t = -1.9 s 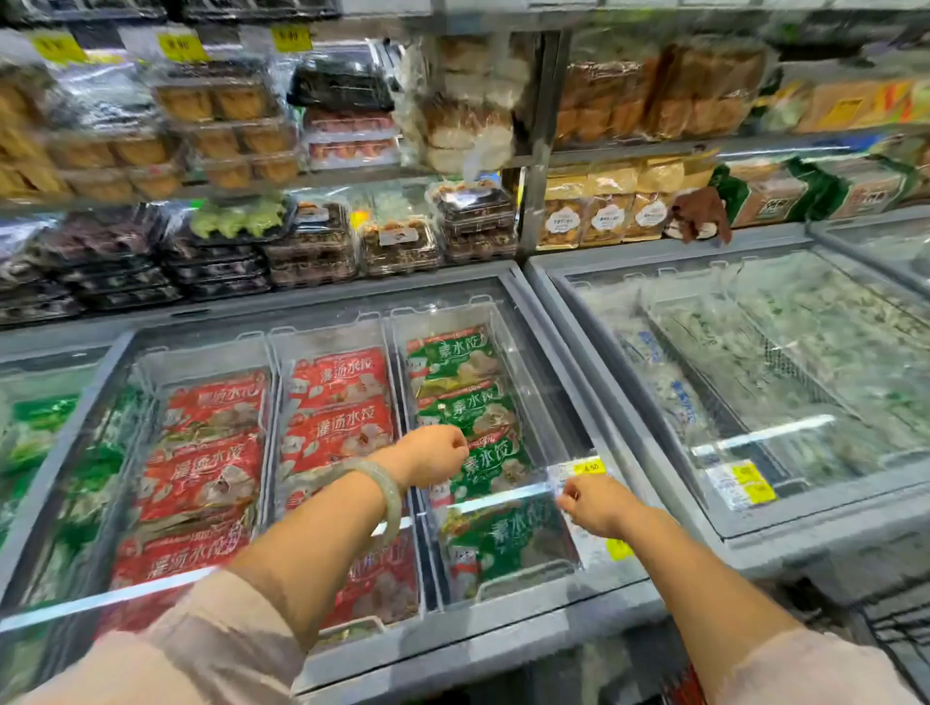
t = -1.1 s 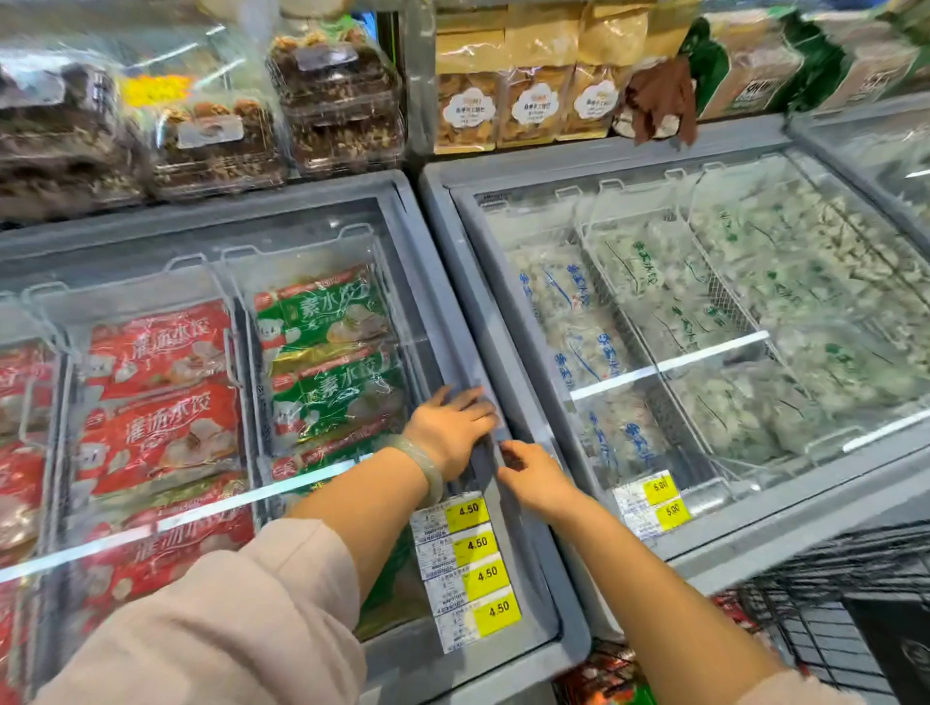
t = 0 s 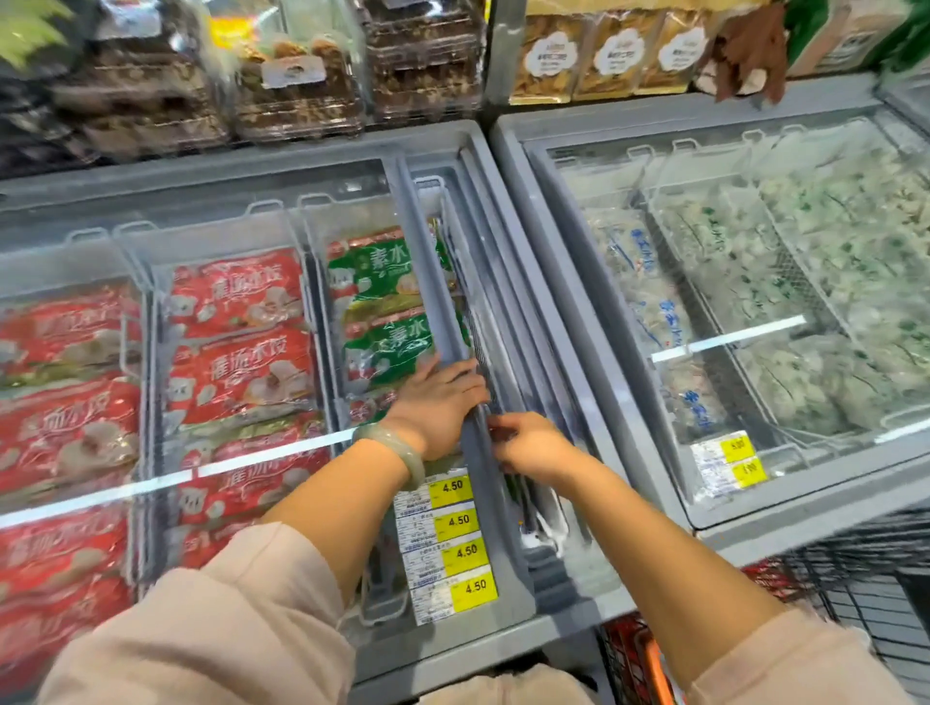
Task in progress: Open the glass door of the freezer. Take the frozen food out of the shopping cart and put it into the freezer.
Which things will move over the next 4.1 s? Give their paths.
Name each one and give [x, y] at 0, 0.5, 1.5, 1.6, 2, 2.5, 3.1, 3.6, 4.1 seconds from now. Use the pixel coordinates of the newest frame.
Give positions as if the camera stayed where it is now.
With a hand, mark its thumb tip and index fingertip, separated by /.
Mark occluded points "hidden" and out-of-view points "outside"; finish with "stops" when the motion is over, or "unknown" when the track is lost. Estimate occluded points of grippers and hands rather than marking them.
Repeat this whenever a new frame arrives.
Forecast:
sliding glass freezer door: [182, 414] outside outside outside outside outside stops
left hand: [454, 406]/[487, 389] [233, 506]/[231, 457] outside outside outside [120, 587]/[129, 571] outside outside [776, 653]/[773, 665]
right hand: [497, 454]/[474, 449] [270, 518]/[263, 491] outside outside outside [335, 615]/[318, 632] outside outside outside

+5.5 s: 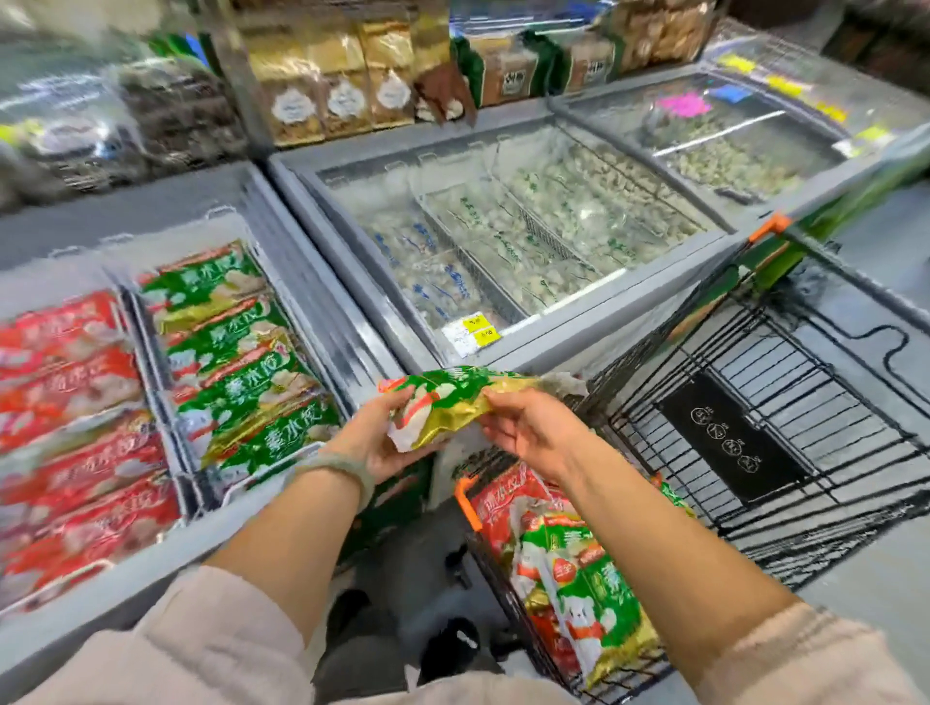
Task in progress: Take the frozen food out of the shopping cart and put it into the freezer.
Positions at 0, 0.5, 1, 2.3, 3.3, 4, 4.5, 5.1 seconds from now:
green dumpling bag: [458, 401] [217, 369] [179, 356] [198, 274] [206, 277] stops
green dumpling bag: [589, 593] [589, 593] [589, 593] [589, 593] [589, 593] [589, 593] [612, 583] [613, 592]
left hand: [419, 390]/[439, 395] [161, 350]/[175, 352] [79, 334]/[92, 338] [126, 280]/[114, 271] [210, 306]/[226, 318] [472, 415]/[474, 422] [558, 537]/[550, 548] [578, 571]/[547, 564]
right hand: [485, 401]/[481, 393] [258, 370]/[262, 394] [239, 331]/[231, 370] [228, 253]/[235, 242] [336, 343]/[332, 342] [556, 513]/[550, 521] [642, 586]/[633, 596] [616, 592]/[610, 587]

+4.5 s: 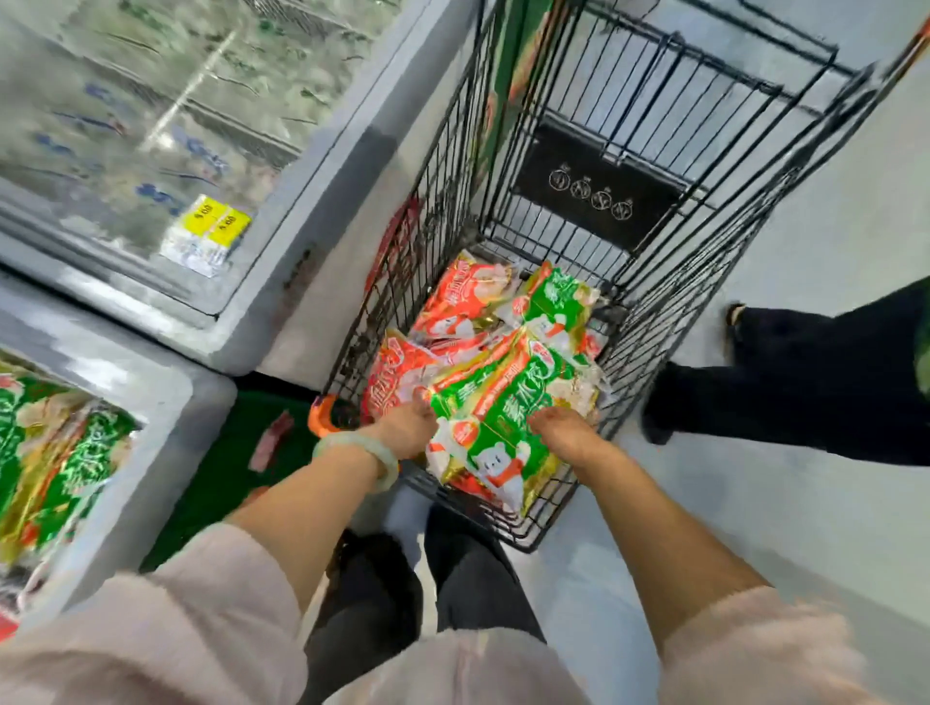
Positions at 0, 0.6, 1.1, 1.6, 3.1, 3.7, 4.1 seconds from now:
green dumpling bag: [516, 414] [526, 407] [488, 400] [411, 379] outside outside outside
left hand: [431, 419]/[433, 428] [475, 428]/[450, 431] [436, 393]/[438, 378] [360, 311]/[360, 329] outside outside outside
right hand: [531, 419]/[532, 425] [514, 431]/[513, 422] [491, 417]/[483, 415] [484, 345]/[503, 334] outside outside outside

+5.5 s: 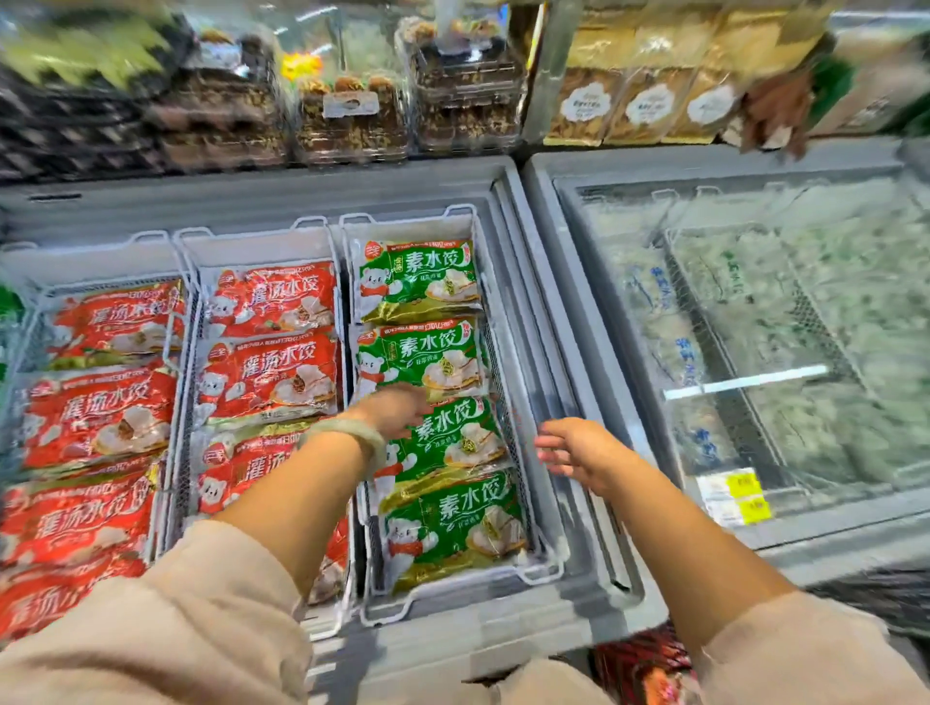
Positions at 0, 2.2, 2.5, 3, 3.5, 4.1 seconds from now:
left hand: [427, 398]/[433, 398] outside outside outside outside [805, 658]/[760, 640]
right hand: [544, 429]/[538, 431] outside outside outside outside outside

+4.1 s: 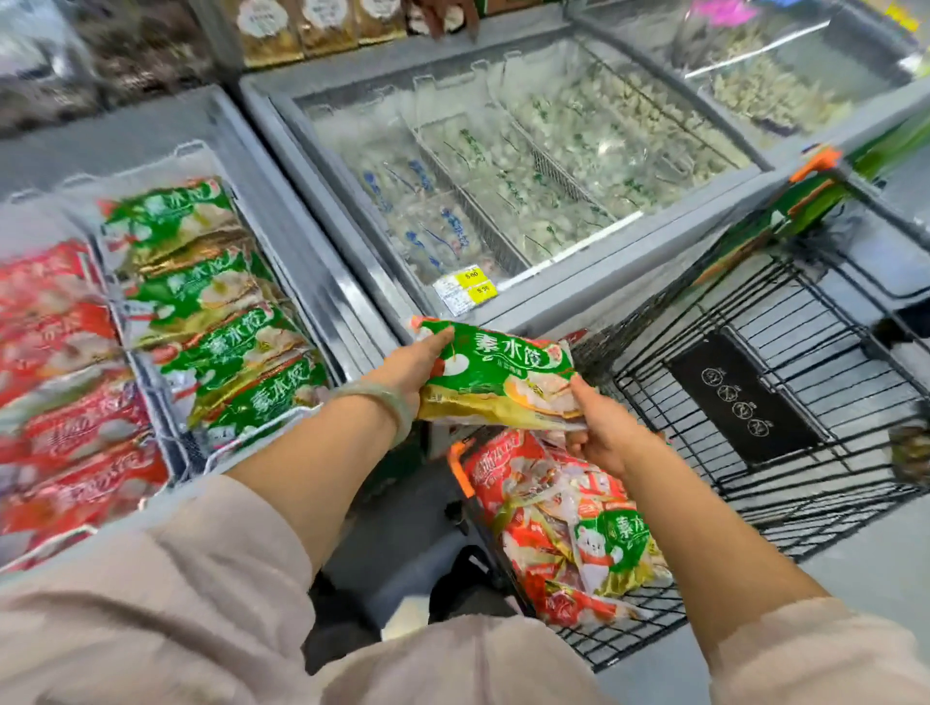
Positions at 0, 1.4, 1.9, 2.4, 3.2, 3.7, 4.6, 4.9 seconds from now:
green dumpling bag: [497, 375] [194, 352] [227, 347] [217, 330] [218, 340] stops
left hand: [454, 333]/[450, 349] [129, 374]/[141, 368] [178, 374]/[168, 364] [167, 350]/[164, 349] [146, 363]/[155, 374] [191, 362]/[184, 368] [520, 416]/[526, 430] [560, 467]/[565, 477]
right hand: [560, 377]/[551, 403] [255, 319]/[247, 329] unknown

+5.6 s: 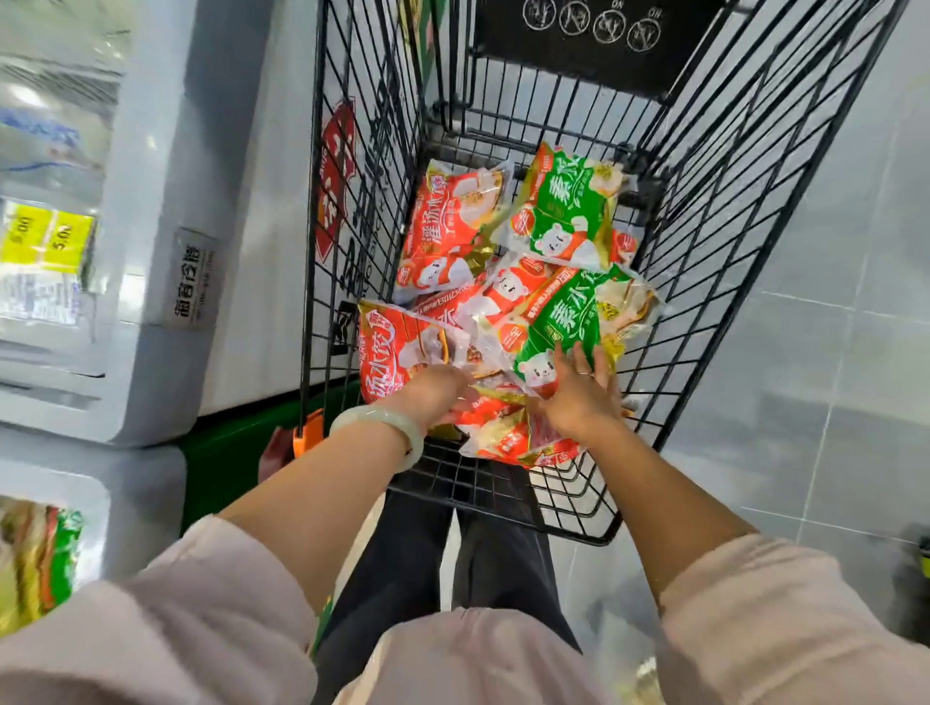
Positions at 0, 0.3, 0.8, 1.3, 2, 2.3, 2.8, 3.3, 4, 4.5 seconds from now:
green dumpling bag: [577, 318] [575, 318] [557, 311] [348, 337] outside outside outside outside outside hidden
left hand: [469, 370]/[474, 376] [465, 371]/[473, 379] [434, 357]/[449, 365] [265, 261]/[338, 340] outside outside outside outside outside outside
right hand: [531, 398]/[559, 342] [566, 398]/[559, 339] [580, 363]/[543, 303] [374, 334]/[341, 294] outside outside outside outside outside [274, 441]/[280, 470]

